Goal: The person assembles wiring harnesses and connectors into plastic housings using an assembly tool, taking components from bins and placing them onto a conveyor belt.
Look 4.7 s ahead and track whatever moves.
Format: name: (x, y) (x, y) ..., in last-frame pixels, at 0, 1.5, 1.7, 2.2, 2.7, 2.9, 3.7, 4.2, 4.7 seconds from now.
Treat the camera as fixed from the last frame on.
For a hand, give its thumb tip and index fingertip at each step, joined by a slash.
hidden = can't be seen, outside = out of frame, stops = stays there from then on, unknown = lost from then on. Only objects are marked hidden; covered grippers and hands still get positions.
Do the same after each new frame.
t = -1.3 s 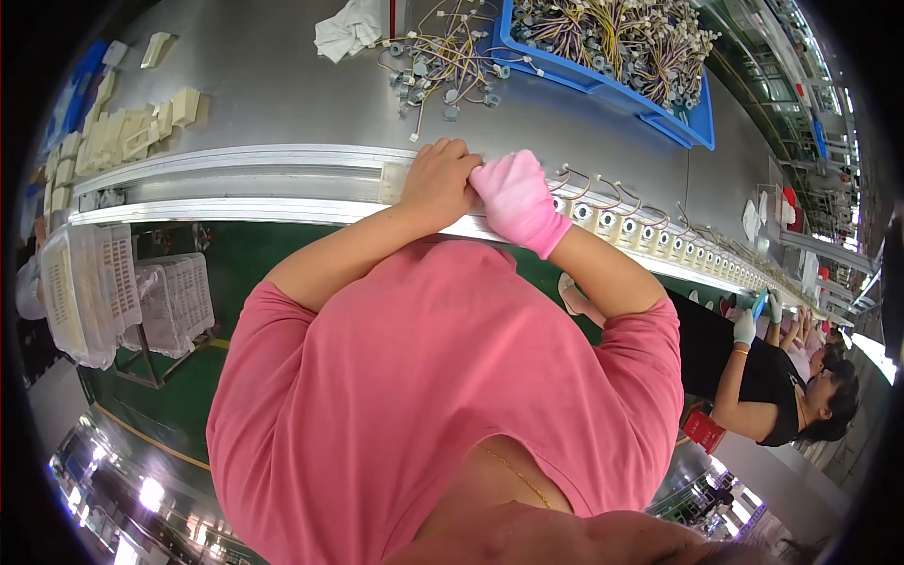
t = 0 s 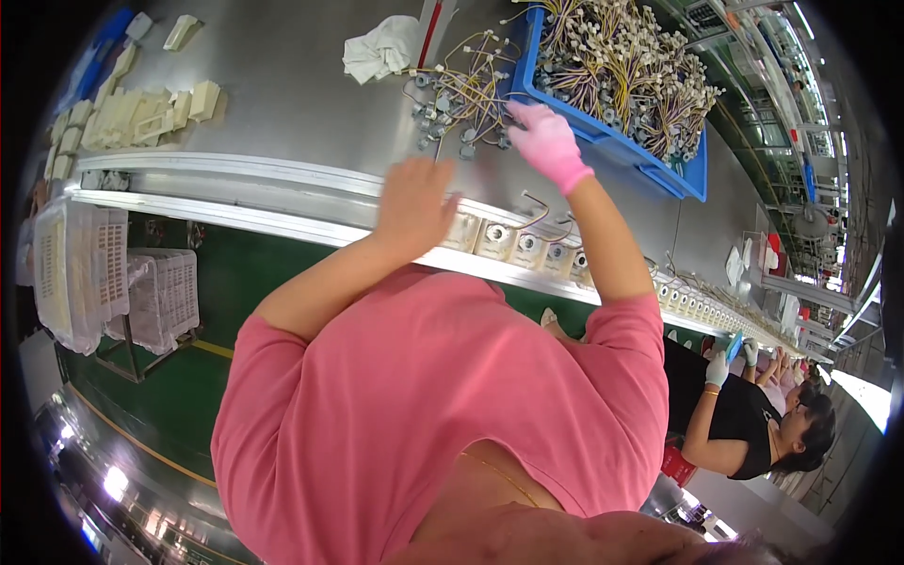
wire harness with white plug: hidden (408, 149) (401, 206) (405, 212) (398, 213) (402, 224) (470, 229) (470, 219) (542, 208)
left hand: (454, 197)/(451, 169) (459, 215)/(448, 208) (455, 220)/(451, 213) (453, 219)/(448, 212) (454, 218)/(458, 210) (453, 220)/(456, 209) (454, 215)/(456, 209) stops
right hand: (517, 131)/(512, 110) (460, 231)/(472, 215) (466, 237)/(476, 219) (462, 237)/(463, 204) (463, 230)/(465, 212) (464, 229)/(465, 215) (480, 223)/(476, 205) (487, 223)/(485, 214) (472, 220)/(477, 216)

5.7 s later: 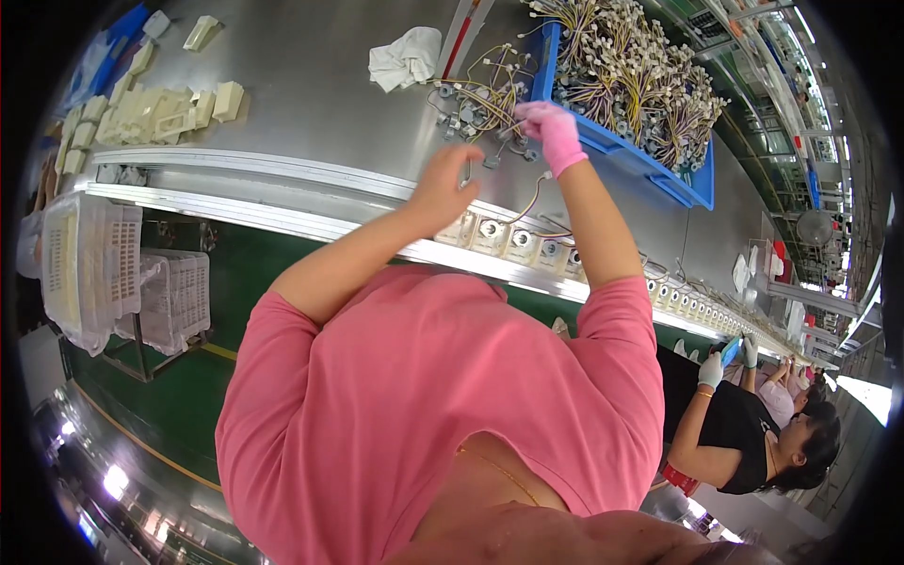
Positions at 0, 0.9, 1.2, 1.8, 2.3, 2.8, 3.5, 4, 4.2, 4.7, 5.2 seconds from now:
wire harness with white plug: (506, 130) (440, 144) (442, 149) (424, 184) (424, 189) (424, 183) (460, 212) (467, 204) (542, 206) (484, 215) hidden
left hand: (477, 185)/(480, 156) (464, 141)/(473, 170) (467, 158)/(456, 189) (454, 218)/(447, 208) (450, 214)/(448, 209) (449, 217)/(450, 204) (450, 217)/(451, 210) (456, 214)/(456, 205) (456, 210)/(457, 205) (455, 214)/(460, 211) (471, 219)/(476, 191)
right hand: (525, 114)/(517, 109) (471, 190)/(479, 153) (470, 193)/(472, 166) (457, 229)/(469, 211) (464, 225)/(461, 199) (462, 225)/(459, 206) (477, 225)/(468, 197) (474, 207)/(477, 203) (468, 211)/(470, 208) (481, 216)/(487, 215) (490, 197)/(486, 181)

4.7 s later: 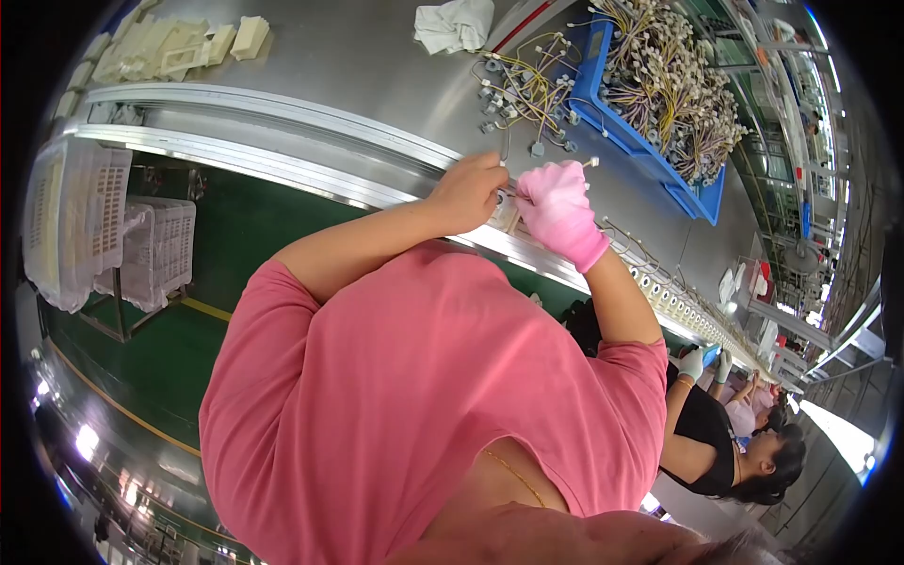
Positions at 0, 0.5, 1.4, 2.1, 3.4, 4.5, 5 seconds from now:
cream plastic housing frame: hidden hidden (191, 30) (219, 35) (244, 28) (364, 153) (364, 153)
cream plastic insert: (250, 38) (250, 38) (250, 38) (260, 37) (192, 33) hidden hidden
cream plastic insert: hidden hidden (209, 34) (209, 34) hidden (265, 34) (211, 36)
left hand: (493, 191)/(498, 189) (510, 199)/(520, 172) (213, 53)/(221, 43) (206, 18)/(212, 21) (203, 27)/(224, 21) (211, 8)/outside (221, 19)/(234, 19)
right hand: (520, 198)/(526, 198) (538, 182)/(535, 165) (299, 76)/(312, 48) (271, 37)/(291, 25) (197, 50)/(212, 21) (269, 41)/(286, 31) (215, 33)/(223, 38)

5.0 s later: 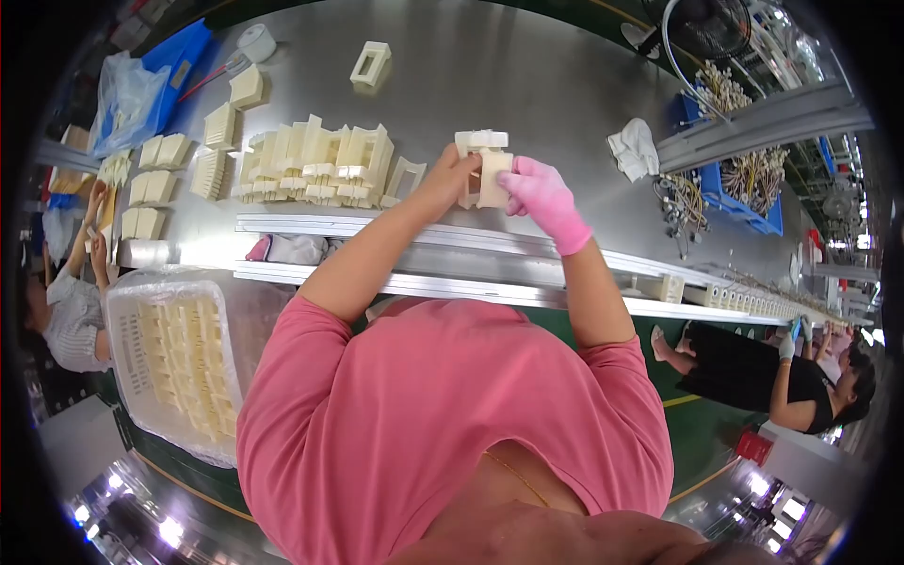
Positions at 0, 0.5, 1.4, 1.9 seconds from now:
cream plastic housing frame: (477, 158) (496, 157) (505, 165) (578, 260)
left hand: (470, 153)/(472, 151) (473, 155)/(480, 150) (486, 166)/(487, 161) (479, 205)/(476, 201)
right hand: (499, 177)/(495, 179) (488, 181)/(494, 156) (489, 196)/(488, 183) (547, 256)/(541, 216)

